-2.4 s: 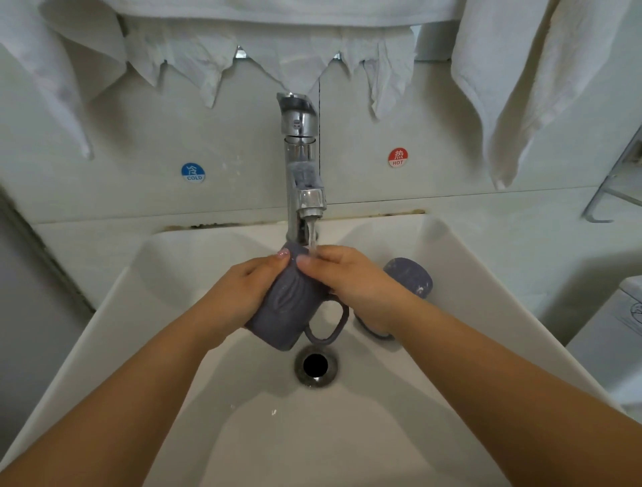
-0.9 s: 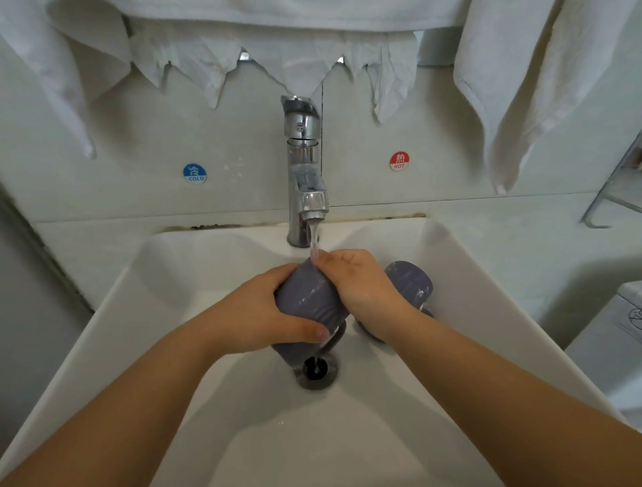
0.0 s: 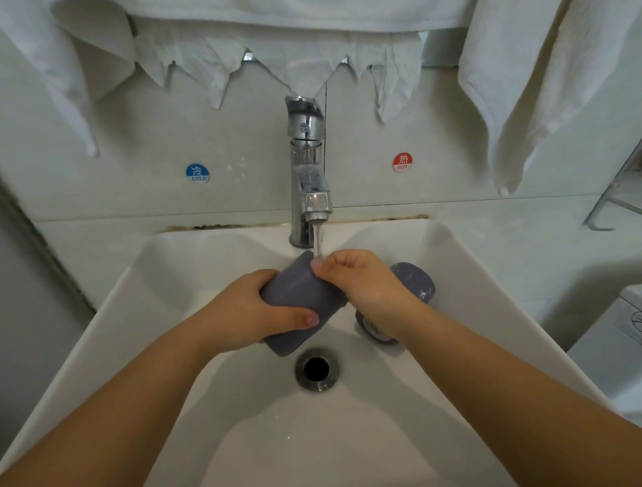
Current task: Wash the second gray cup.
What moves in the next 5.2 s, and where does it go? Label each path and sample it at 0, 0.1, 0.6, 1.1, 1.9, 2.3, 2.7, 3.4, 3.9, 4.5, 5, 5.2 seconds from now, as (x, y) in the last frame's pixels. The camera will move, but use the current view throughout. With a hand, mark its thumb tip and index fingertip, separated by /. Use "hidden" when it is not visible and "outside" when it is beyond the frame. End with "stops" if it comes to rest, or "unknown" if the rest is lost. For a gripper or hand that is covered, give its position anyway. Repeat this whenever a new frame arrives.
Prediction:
gray-purple mug: (302, 302) (311, 308) (307, 306) (301, 307) (294, 318) (298, 288) (303, 291) (301, 289) (292, 299) (306, 283) (297, 290) (293, 290)
left hand: (324, 327)/(307, 288) (327, 334)/(315, 288) (330, 313)/(296, 254) (307, 329)/(296, 292) (316, 351)/(303, 294) (297, 323)/(303, 263) (302, 317)/(304, 262) (298, 328)/(307, 265) (284, 345)/(306, 272) (288, 284)/(269, 312) (280, 283)/(280, 296) (273, 280)/(278, 294)
right hand: (307, 258)/(311, 284) (308, 250)/(312, 284) (311, 256)/(302, 276) (319, 250)/(308, 282) (276, 288)/(297, 315) (322, 317)/(296, 302) (304, 336)/(279, 326) (316, 301)/(323, 287) (304, 300)/(306, 289) (327, 296)/(317, 294) (326, 286)/(326, 305) (312, 303)/(309, 311)

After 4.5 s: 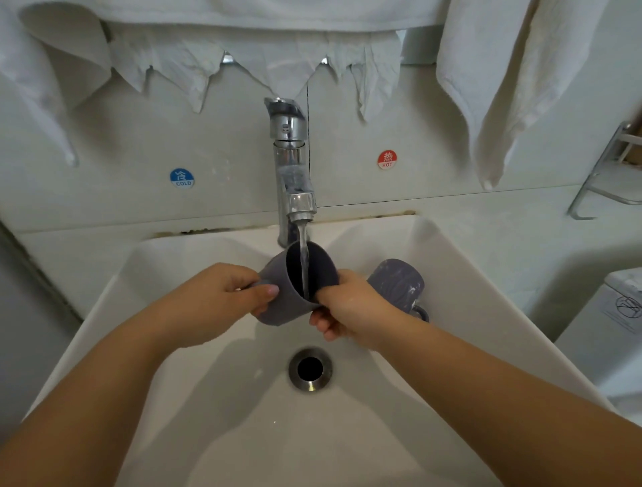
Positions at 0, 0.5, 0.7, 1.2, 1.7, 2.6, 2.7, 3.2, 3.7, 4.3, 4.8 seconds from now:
gray-purple mug: (295, 284) (286, 291) (281, 291) (278, 299) (279, 328) (293, 289) (292, 290) (278, 300) (285, 313) (290, 319) (289, 312)
left hand: (276, 286)/(258, 314) (268, 284)/(268, 298) (261, 283)/(266, 296) (261, 289)/(275, 291) (259, 307)/(259, 320) (269, 280)/(273, 299) (269, 281)/(274, 297) (262, 288)/(259, 298) (268, 301)/(271, 313) (284, 307)/(294, 313) (274, 303)/(282, 318)
right hand: (317, 295)/(307, 295) (316, 286)/(316, 305) (302, 303)/(300, 311) (306, 290)/(308, 289) (305, 310)/(301, 300) (293, 314)/(296, 317) (297, 316)/(297, 317) (309, 299)/(286, 285) (309, 341)/(308, 345) (286, 344)/(279, 334) (300, 348)/(305, 343)

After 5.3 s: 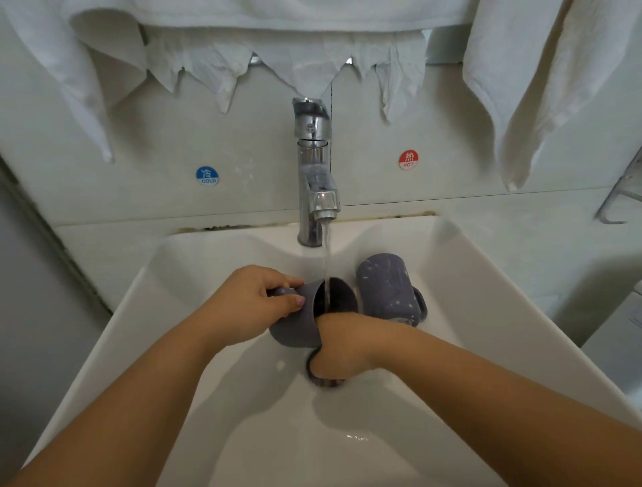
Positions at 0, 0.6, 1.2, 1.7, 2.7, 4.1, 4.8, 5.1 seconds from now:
gray-purple mug: (311, 314) (315, 320) (300, 326) (304, 318) (328, 306) (323, 330) (327, 319) (334, 320)
left hand: (298, 298)/(306, 303) (317, 303)/(316, 312) (295, 311)/(296, 323) (297, 299)/(298, 311) (277, 259)/(278, 278) (288, 244)/(282, 257) (302, 268)/(304, 289) (326, 269)/(319, 288)
right hand: (315, 359)/(314, 351) (312, 304)/(288, 303) (303, 358)/(286, 321) (303, 347)/(313, 342) (305, 317)/(325, 270) (310, 347)/(319, 294) (314, 332)/(321, 290) (332, 326)/(312, 297)

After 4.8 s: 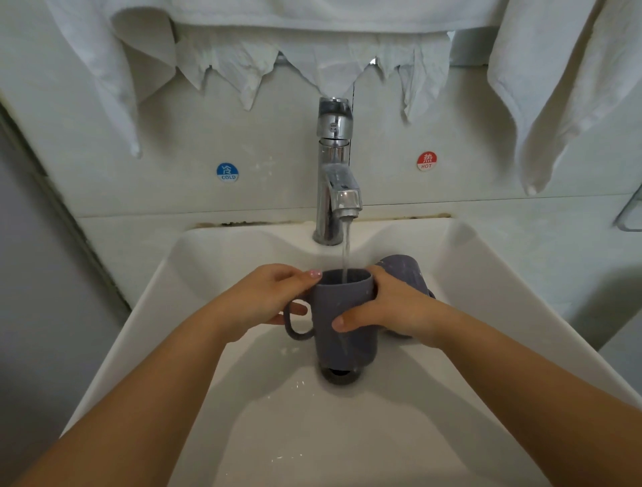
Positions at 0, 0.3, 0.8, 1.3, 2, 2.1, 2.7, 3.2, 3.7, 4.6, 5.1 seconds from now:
gray-purple mug: (343, 317) (352, 318) (356, 318) (344, 312) (330, 312) (323, 315) (358, 272) (370, 290) (345, 279) (283, 311) (300, 287)
left hand: (320, 266)/(320, 286) (345, 267)/(336, 286) (348, 276)/(350, 287) (302, 256)/(319, 279) (302, 247)/(301, 271) (311, 250)/(295, 262) (368, 294)/(343, 232) (372, 255)/(357, 231) (337, 253)/(332, 295) (313, 313)/(315, 263) (312, 256)/(295, 233)
right hand: (332, 329)/(337, 288) (350, 323)/(329, 295) (352, 327)/(337, 298) (331, 330)/(335, 284) (321, 295)/(326, 294) (314, 288)/(317, 305) (385, 252)/(369, 313) (432, 270)/(437, 278) (423, 278)/(424, 280) (414, 279)/(412, 281) (386, 201)/(379, 160)

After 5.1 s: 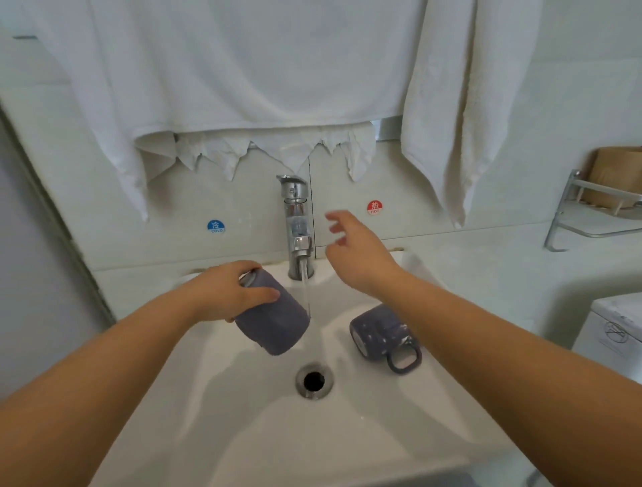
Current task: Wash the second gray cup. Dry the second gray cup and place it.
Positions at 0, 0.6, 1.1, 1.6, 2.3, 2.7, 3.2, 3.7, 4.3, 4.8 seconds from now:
gray-purple mug: (272, 313) (241, 333) (367, 285) (559, 153) outside outside outside outside outside outside
left hand: (279, 288)/(268, 271) (260, 317)/(252, 276) (352, 264)/(348, 283) (612, 149)/(545, 137) outside outside outside outside outside outside
right hand: (330, 243)/(324, 213) (318, 231)/(305, 186) (399, 257)/(386, 287) (566, 103)/(583, 101) outside outside outside outside outside outside

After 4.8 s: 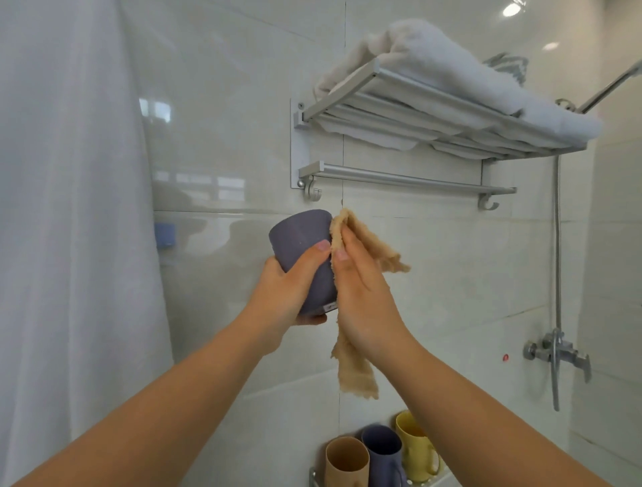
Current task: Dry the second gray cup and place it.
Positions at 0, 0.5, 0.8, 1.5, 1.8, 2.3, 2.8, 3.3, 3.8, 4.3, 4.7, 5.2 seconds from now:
gray-purple mug: (305, 261) (311, 264) (317, 274) (306, 266) (318, 276) (323, 267) (324, 260) (323, 258) (321, 262) (338, 268) (340, 284) (327, 269)
tan cloth: (349, 296) (342, 331) (357, 316) (341, 301) (355, 295) (350, 314) (327, 325) (326, 324) (342, 334) (353, 326) (343, 332) (336, 314)
left hand: (335, 240)/(324, 250) (332, 246)/(314, 249) (334, 255)/(316, 256) (325, 235)/(311, 265) (326, 246)/(316, 262) (331, 230)/(326, 248) (321, 231)/(320, 252) (321, 231)/(315, 247) (314, 227)/(307, 240) (319, 250)/(304, 265) (341, 268)/(320, 284) (312, 254)/(329, 287)
right hand: (337, 244)/(332, 213) (345, 258)/(319, 254) (344, 232)/(338, 213) (326, 252)/(329, 222) (341, 236)/(339, 206) (352, 229)/(338, 232) (346, 237)/(338, 234) (336, 240)/(338, 233) (347, 241)/(322, 258) (350, 246)/(331, 255) (365, 256)/(360, 251) (348, 242)/(365, 208)

